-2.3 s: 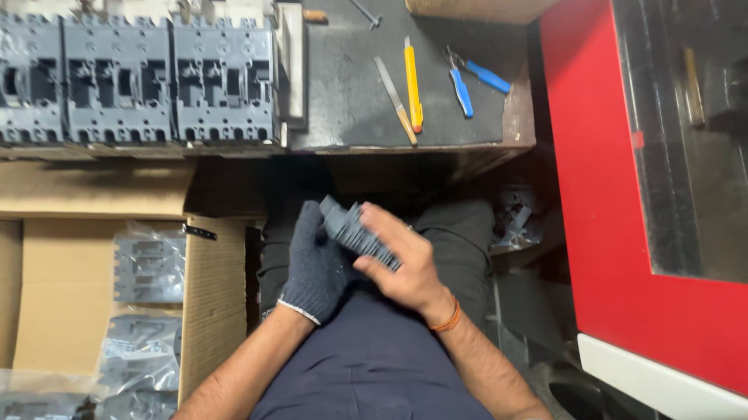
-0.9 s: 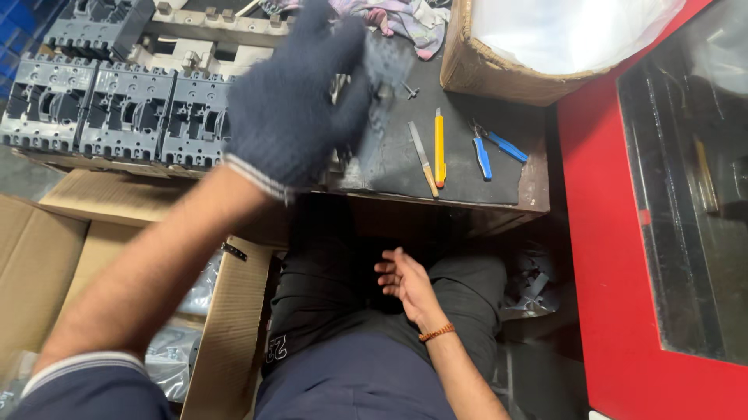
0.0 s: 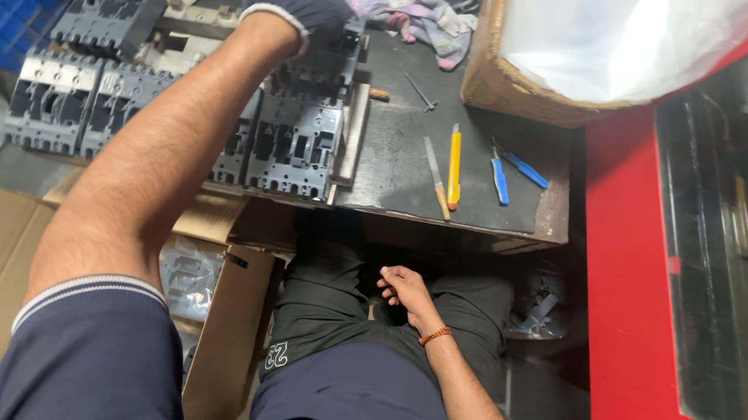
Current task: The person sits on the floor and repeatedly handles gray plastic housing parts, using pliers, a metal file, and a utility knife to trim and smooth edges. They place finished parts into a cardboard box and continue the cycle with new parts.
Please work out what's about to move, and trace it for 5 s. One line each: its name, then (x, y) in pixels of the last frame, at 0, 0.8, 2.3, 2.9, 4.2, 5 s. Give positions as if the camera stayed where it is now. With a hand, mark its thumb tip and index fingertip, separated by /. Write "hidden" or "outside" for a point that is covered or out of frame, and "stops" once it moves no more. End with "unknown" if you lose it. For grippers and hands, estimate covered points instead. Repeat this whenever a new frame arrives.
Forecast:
gray plastic housing: (318, 58) (329, 41) stops
clear plastic bag: hidden hidden hidden hidden (399, 317) (403, 284)
left hand: (352, 21)/(338, 15) (193, 1)/outside (409, 284)/(405, 275) (407, 326)/(403, 299) (388, 335)/(384, 336) (396, 299)/(389, 289)
right hand: (385, 269)/(382, 276) (382, 265)/(377, 271) (511, 142)/(510, 143) (587, 14)/(592, 10) (434, 293)/(423, 300) (400, 309)/(409, 297)

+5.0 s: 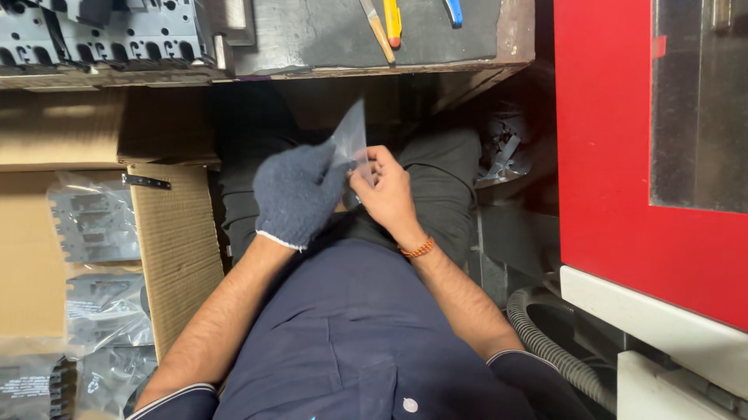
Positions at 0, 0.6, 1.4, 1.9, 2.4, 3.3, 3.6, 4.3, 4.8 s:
gray plastic housing: (89, 9) (89, 9) (89, 9) (138, 0) (369, 138) (373, 167) (379, 183) (159, 280) outside
clear plastic bag: (348, 146) (350, 143) (306, 195) (311, 194) (315, 153) (370, 148) (375, 162) (122, 292) outside
left hand: (342, 168)/(332, 158) (350, 167)/(344, 153) (300, 187)/(303, 176) (312, 187)/(313, 173) (309, 125)/(311, 115) (362, 145)/(359, 130) (368, 160)/(366, 145) (131, 260)/(132, 240) outside/(1, 364)
right hand: (355, 175)/(361, 159) (354, 157)/(360, 129) outside (167, 57)/outside (387, 165)/(391, 132) (404, 164)/(405, 145) (395, 167)/(392, 142) (333, 190)/(335, 162) (330, 212)/(328, 198)

